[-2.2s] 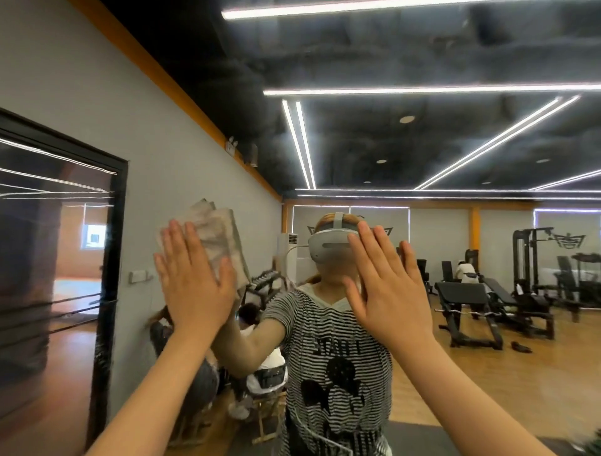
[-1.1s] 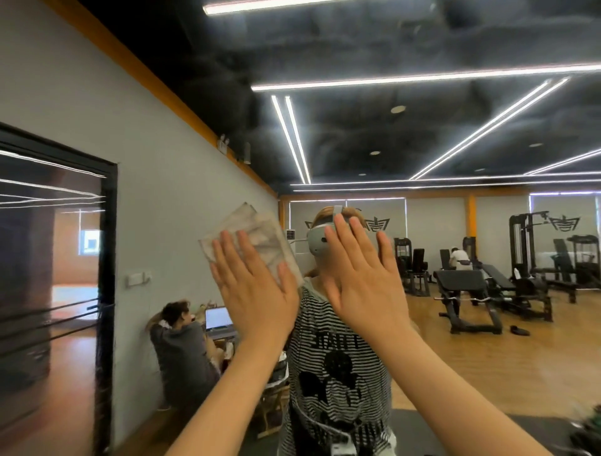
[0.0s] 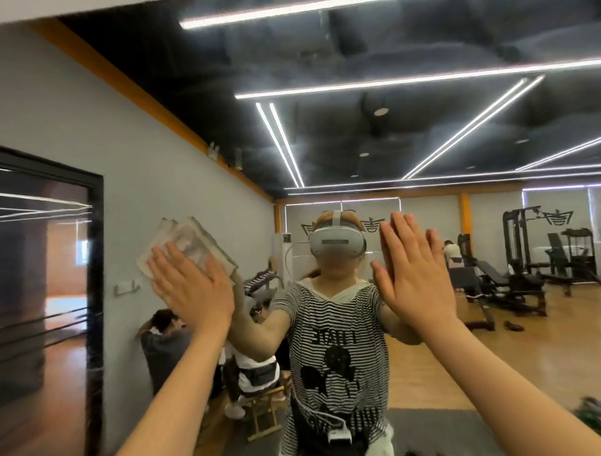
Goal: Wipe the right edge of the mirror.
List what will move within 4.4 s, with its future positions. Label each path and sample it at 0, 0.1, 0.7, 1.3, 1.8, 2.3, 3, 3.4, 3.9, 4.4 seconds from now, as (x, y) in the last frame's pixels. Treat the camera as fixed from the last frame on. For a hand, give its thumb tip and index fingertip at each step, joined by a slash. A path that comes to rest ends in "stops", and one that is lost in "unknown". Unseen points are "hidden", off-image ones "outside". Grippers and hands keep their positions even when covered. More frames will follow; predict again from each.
folded gray cloth: (188, 256) (209, 248) (193, 234) (247, 250) (269, 260) (271, 260) (268, 265) (324, 249) (300, 227) (412, 240)
left hand: (208, 257)/(166, 244) (235, 247)/(191, 235) (214, 244)/(179, 217) (260, 264)/(240, 220) (291, 273)/(260, 238) (298, 277)/(268, 239) (294, 278)/(263, 241) (363, 252)/(319, 224) (328, 231)/(291, 199) (429, 259)/(410, 210)
right hand: (373, 256)/(385, 219) (375, 256)/(385, 218) (377, 257)/(387, 218) (376, 259)/(387, 218) (375, 259)/(387, 220) (376, 256)/(387, 217) (492, 254)/(509, 214) (494, 254)/(511, 213) stops

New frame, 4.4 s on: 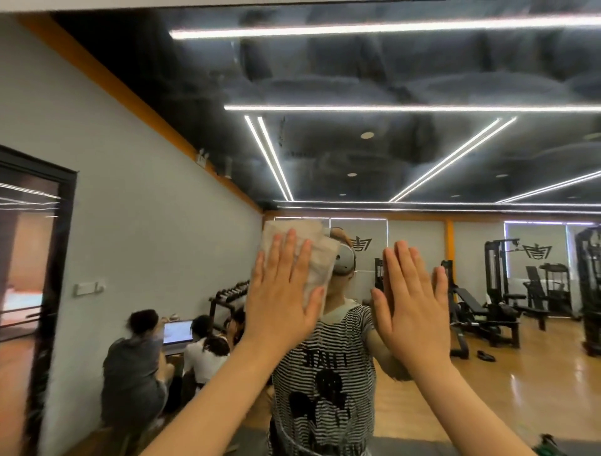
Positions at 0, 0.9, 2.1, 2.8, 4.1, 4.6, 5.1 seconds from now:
folded gray cloth: (297, 263) (318, 266) (316, 265) (328, 254) (368, 280) (398, 290) (401, 295)
left hand: (312, 283)/(296, 234) (344, 283)/(320, 239) (350, 276)/(311, 241) (357, 268)/(319, 231) (406, 294)/(371, 258) (426, 303)/(392, 267) (426, 305)/(390, 270)
right hand: (376, 283)/(392, 243) (383, 285)/(393, 249) (505, 284)/(525, 245) (513, 285)/(522, 246) (513, 286)/(526, 249) (531, 296)/(525, 255) outside

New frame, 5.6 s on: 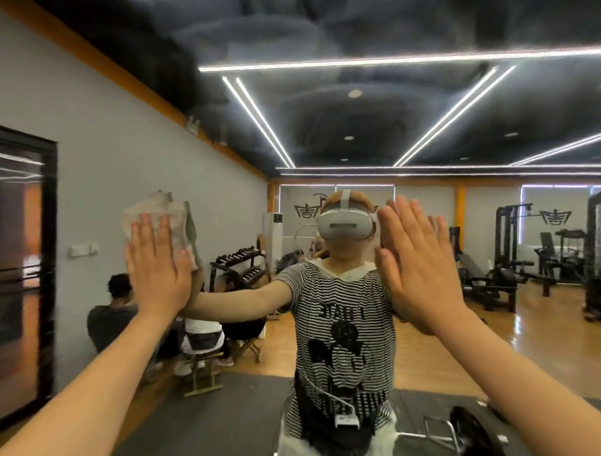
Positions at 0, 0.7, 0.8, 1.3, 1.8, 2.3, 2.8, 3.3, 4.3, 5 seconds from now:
folded gray cloth: (160, 232) (161, 230) (163, 230) (196, 219) (245, 221) (222, 214) (264, 224) (280, 215) (344, 217) (353, 216)
left hand: (180, 244)/(159, 214) (183, 239)/(159, 212) (192, 239)/(166, 210) (208, 237)/(211, 200) (267, 241)/(254, 201) (242, 226)/(221, 195) (278, 245)/(276, 202) (310, 225)/(281, 193) (364, 242)/(353, 197) (383, 234)/(358, 197)
right hand: (384, 243)/(391, 202) (435, 232)/(454, 192) (436, 232)/(455, 192) (438, 232)/(456, 193) (439, 232)/(455, 194) (438, 232)/(453, 196) stops

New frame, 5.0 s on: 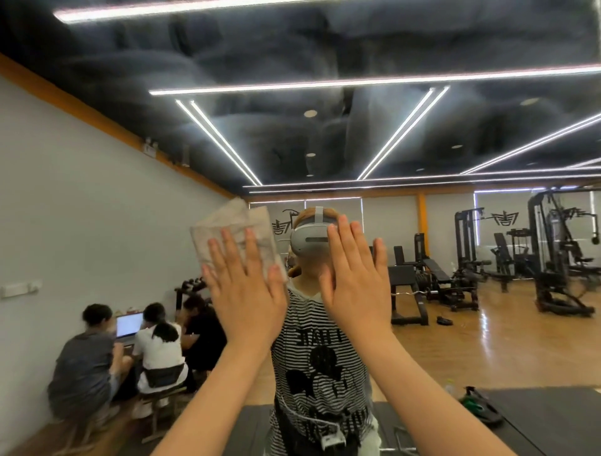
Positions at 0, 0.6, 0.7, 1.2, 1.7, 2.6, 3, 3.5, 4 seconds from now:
folded gray cloth: (237, 245) (239, 248) (240, 248) (239, 250) (235, 252) (262, 238) (379, 248) (366, 235) (390, 246)
left hand: (269, 262)/(242, 226) (271, 267)/(247, 227) (271, 267)/(247, 228) (270, 269)/(245, 227) (269, 268)/(240, 235) (294, 250)/(255, 222) (394, 275)/(381, 229) (402, 262)/(371, 223) (419, 269)/(392, 229)
right hand: (325, 260)/(336, 220) (326, 264)/(335, 225) (332, 262)/(337, 226) (459, 241)/(476, 199) (463, 242)/(479, 201) (468, 242)/(481, 200) (466, 242)/(478, 202) (468, 243)/(481, 202) (485, 244)/(484, 205)

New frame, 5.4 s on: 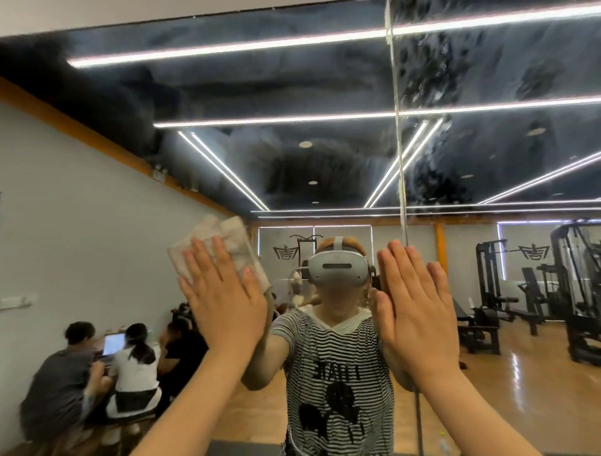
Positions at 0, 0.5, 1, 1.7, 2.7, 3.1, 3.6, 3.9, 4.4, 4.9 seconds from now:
folded gray cloth: (218, 260) (350, 271) (361, 273) (359, 278) (363, 340) (359, 335) (359, 334) (295, 329) (271, 336) (333, 339)
left hand: (250, 267)/(218, 237) (362, 297)/(355, 246) (381, 301)/(373, 250) (382, 306)/(371, 254) (347, 405)/(344, 333) (159, 428)/(166, 360) (133, 362)/(131, 310) stops
right hand: (378, 286)/(386, 247) (393, 281)/(403, 241) (401, 276)/(413, 243) (401, 278)/(411, 244) (382, 364)/(384, 323) (323, 355)/(355, 309) (323, 327)/(357, 291) (258, 326)/(286, 289) (252, 346)/(262, 302) (298, 329)/(336, 295)

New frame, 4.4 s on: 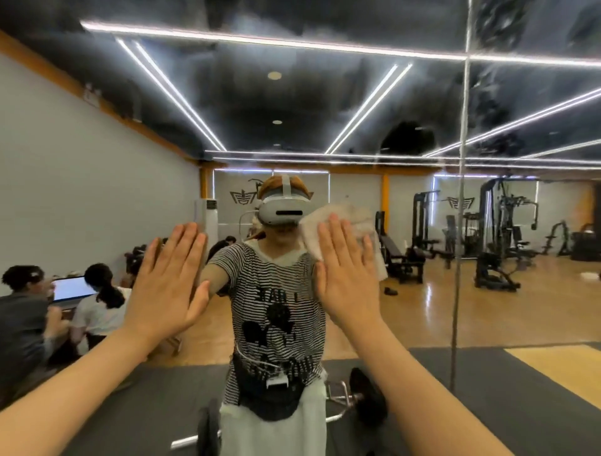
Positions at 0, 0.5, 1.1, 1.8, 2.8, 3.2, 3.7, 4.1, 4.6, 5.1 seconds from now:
folded gray cloth: (343, 246) (404, 246) (280, 238) (278, 240) (181, 253) (264, 241) (239, 249) (147, 247) (226, 260) (136, 259)
left hand: (206, 275)/(198, 227) (208, 278)/(200, 228) (207, 279)/(202, 230) (57, 273)/(59, 222) (57, 269)/(54, 217) stops
right hand: (324, 256)/(332, 218) (373, 239)/(400, 211) (247, 247)/(267, 211) (247, 246)/(271, 211) (135, 258)/(173, 221) (229, 244)/(265, 210) (189, 234)/(244, 215) (122, 259)/(128, 219) (186, 248)/(230, 223) (103, 264)/(123, 222)

